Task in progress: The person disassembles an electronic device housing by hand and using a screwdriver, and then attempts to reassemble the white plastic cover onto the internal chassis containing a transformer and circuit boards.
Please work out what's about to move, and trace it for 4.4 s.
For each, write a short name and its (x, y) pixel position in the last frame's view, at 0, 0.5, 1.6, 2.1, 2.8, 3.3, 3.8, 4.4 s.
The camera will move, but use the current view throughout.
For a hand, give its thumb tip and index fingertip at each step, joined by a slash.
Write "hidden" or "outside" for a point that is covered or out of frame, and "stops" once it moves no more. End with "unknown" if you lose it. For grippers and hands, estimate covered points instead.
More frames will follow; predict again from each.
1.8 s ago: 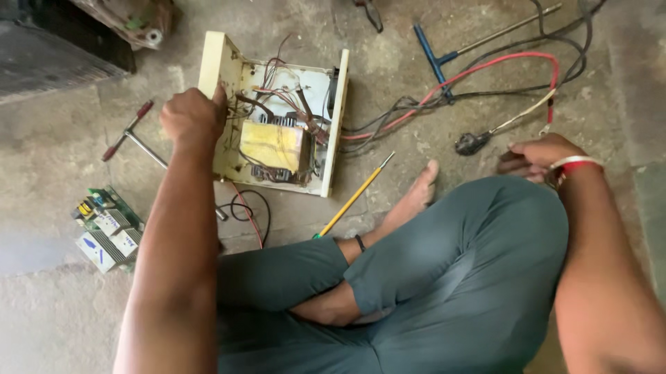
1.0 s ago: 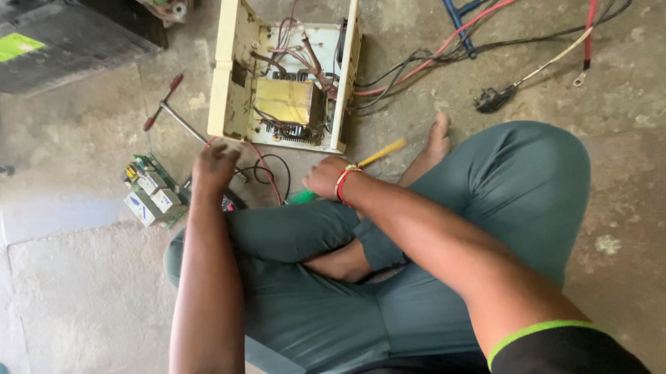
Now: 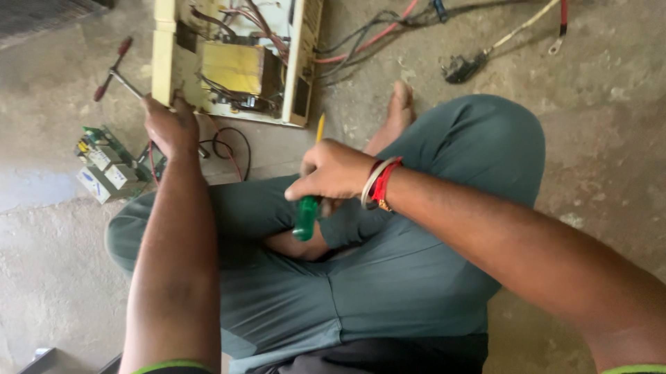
yellow screwdriver with green handle: (316, 161) (258, 123) (248, 133) (250, 136) (261, 127) (256, 131) (257, 126) (257, 135)
white metal chassis with transformer and cables: (243, 50) (242, 46) (248, 49) (245, 54) (245, 53) (246, 58) (242, 57) (221, 69)
cream-white plastic front cover: (165, 27) (166, 25) (169, 28) (168, 37) (171, 39) (174, 38) (166, 44) (141, 73)
left hand: (175, 98)/(153, 96) (174, 104)/(147, 93) (179, 102)/(161, 102) (178, 106)/(161, 109) (181, 106)/(166, 111) (186, 108)/(168, 107) (187, 119)/(181, 122) (206, 125)/(217, 122)
right hand: (285, 193)/(300, 193) (293, 147)/(291, 143) (276, 152)/(259, 133) (281, 157)/(270, 142) (289, 144)/(299, 133) (279, 139)/(300, 157) (288, 131)/(310, 137) (289, 145)/(305, 142)

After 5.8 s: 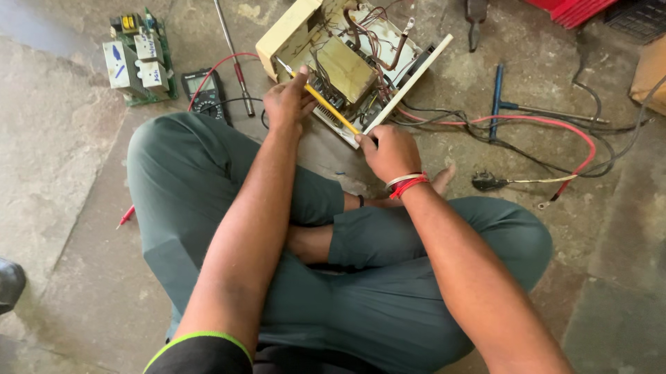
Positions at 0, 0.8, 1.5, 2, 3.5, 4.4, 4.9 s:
yellow screwdriver with green handle: (337, 114) (348, 113) (347, 104) (361, 106) (424, 54) (437, 28) (432, 47)
white metal chassis with transformer and cables: (360, 64) (365, 63) (360, 63) (347, 58) (377, 30) (382, 66) (390, 74)
cream-white plastic front cover: (293, 21) (297, 24) (289, 33) (287, 18) outside (340, 11) (348, 17)
left hand: (300, 70)/(302, 80) (281, 66)/(290, 58) (287, 60)/(295, 55) (282, 54)/(292, 55) outside outside outside
right hand: (356, 139)/(369, 144) (355, 125)/(361, 110) (359, 116)/(360, 108) (376, 120)/(378, 110) (439, 82)/(443, 76) (455, 68)/(457, 47) (445, 73)/(441, 60)

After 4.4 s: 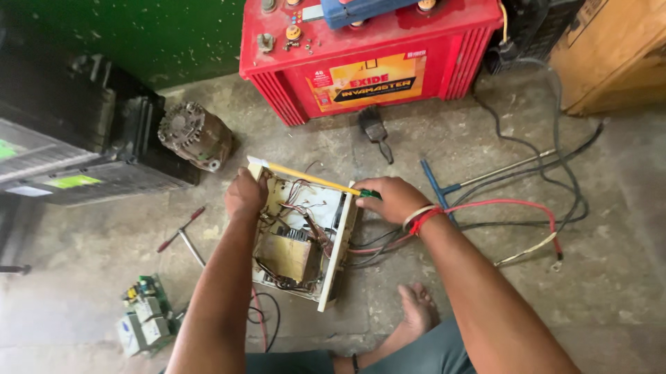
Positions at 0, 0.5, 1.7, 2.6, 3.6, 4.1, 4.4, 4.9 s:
yellow screwdriver with green handle: (329, 185) (340, 191) stops
white metal chassis with transformer and cables: (297, 237) (309, 235) (315, 228) stops
cream-white plastic front cover: (256, 213) (265, 211) (274, 187) (276, 180) (277, 181) (277, 181) (277, 183) (277, 202)
right hand: (357, 204)/(353, 187) (359, 203)/(354, 193) (361, 196)/(353, 188) (362, 196)/(355, 188) (362, 202)/(356, 189) (359, 197)/(358, 190) (360, 195)/(367, 217) (364, 191)/(373, 209)

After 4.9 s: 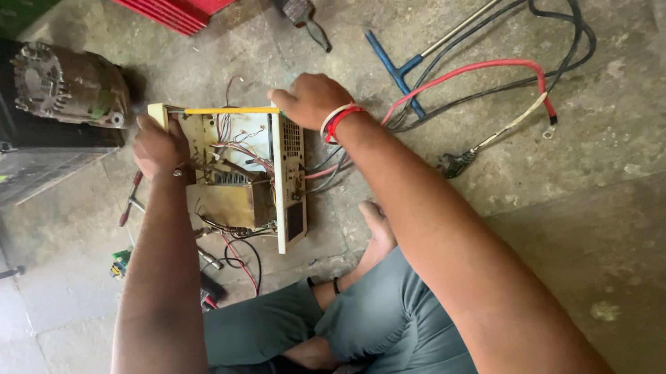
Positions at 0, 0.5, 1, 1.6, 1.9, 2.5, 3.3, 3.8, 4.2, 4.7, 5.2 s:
white metal chassis with transformer and cables: (239, 179) (234, 179) (230, 178) (228, 179) (226, 178) (223, 178) (224, 180) (226, 179) (226, 178) (225, 172) (233, 164)
cream-white plastic front cover: (185, 161) (179, 165) (176, 166) (174, 170) (171, 170) (169, 171) (167, 173) (168, 173) (170, 171) stops
left hand: (174, 120)/(152, 125) (173, 123)/(152, 128) (171, 120)/(150, 126) (170, 120)/(149, 124) (169, 119)/(148, 123) (168, 116)/(149, 123) (171, 118)/(152, 126) (170, 118)/(151, 124) (174, 116)/(152, 123) (169, 107)/(155, 93) (181, 104)/(172, 93)
right hand: (274, 104)/(298, 119) (275, 111)/(299, 120) (271, 108)/(283, 97) (272, 105)/(294, 113) (279, 101)/(293, 107) (262, 99)/(285, 109) (274, 100)/(283, 105) (272, 107)/(281, 92) (277, 105)/(282, 95) (273, 96)/(283, 97) (271, 91)/(280, 90)

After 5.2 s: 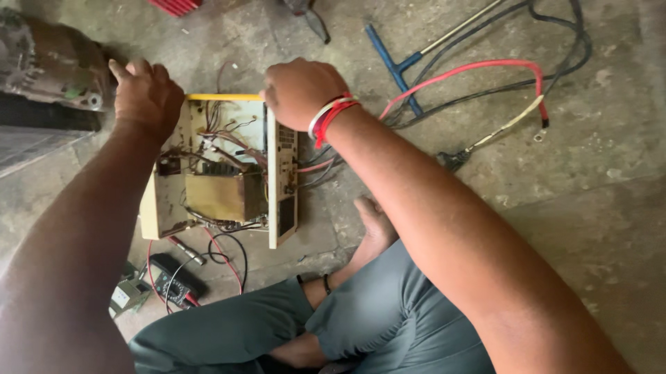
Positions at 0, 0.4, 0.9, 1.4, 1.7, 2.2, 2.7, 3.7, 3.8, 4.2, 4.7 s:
yellow screwdriver with green handle: (245, 97) (268, 94) (303, 63) outside outside outside outside outside outside outside (277, 79)
white metal chassis with transformer and cables: (227, 169) (222, 170) (222, 166) (219, 167) (221, 170) (219, 171) (220, 169) (239, 176) stops
cream-white plastic front cover: (158, 170) (148, 166) (142, 164) (141, 169) (143, 171) (146, 179) (142, 169) (168, 175) stops
left hand: (168, 100)/(157, 87) (166, 96)/(161, 91) (161, 94)/(157, 96) (166, 103)/(167, 95) (165, 104)/(166, 87) (164, 102)/(160, 91) (161, 101)/(158, 93) outside outside outside (129, 242)/(104, 233)
right hand: (269, 91)/(278, 90) (272, 98)/(281, 92) (315, 69)/(323, 69) (298, 7)/(311, 7) (302, 7)/(312, 11) (299, 5)/(311, 6) outside/(315, 3) (291, 9)/(302, 16) (291, 8)/(301, 15) (297, 7)/(306, 14) (337, 72)/(351, 62)

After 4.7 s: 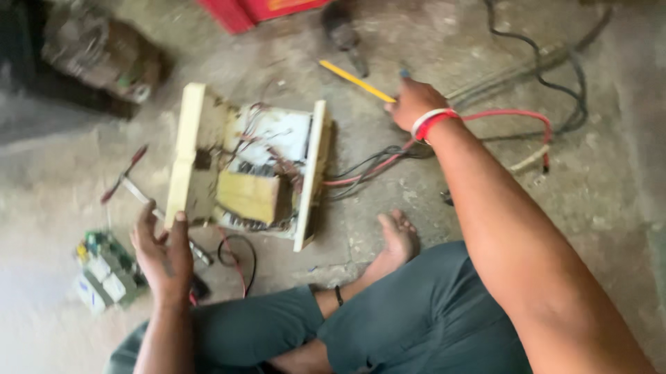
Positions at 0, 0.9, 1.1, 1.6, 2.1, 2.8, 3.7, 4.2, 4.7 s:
yellow screwdriver with green handle: (377, 92) (289, 129) stops
white metal chassis with transformer and cables: (264, 175) (294, 168) (296, 162) (345, 146) (336, 153) (352, 140) (355, 147) stops
cream-white plastic front cover: (185, 160) (236, 141) (233, 142) (277, 164) (291, 163) (294, 156) (289, 160) (286, 167) (283, 165)
left hand: (181, 205)/(155, 193) (179, 210)/(192, 206) (175, 212)/(193, 208) (253, 231)/(260, 234) (226, 196)/(251, 196) (291, 201)/(274, 206) (276, 215)/(247, 211) (258, 226)/(257, 207) (258, 225)/(264, 205)
right hand: (390, 107)/(402, 103) (304, 215)/(314, 174) (315, 202)/(320, 170) (376, 157)/(378, 136) (317, 257)/(316, 239) (329, 218)/(334, 218) (332, 218)/(325, 219) (337, 219)/(332, 220) (337, 220)/(332, 221)

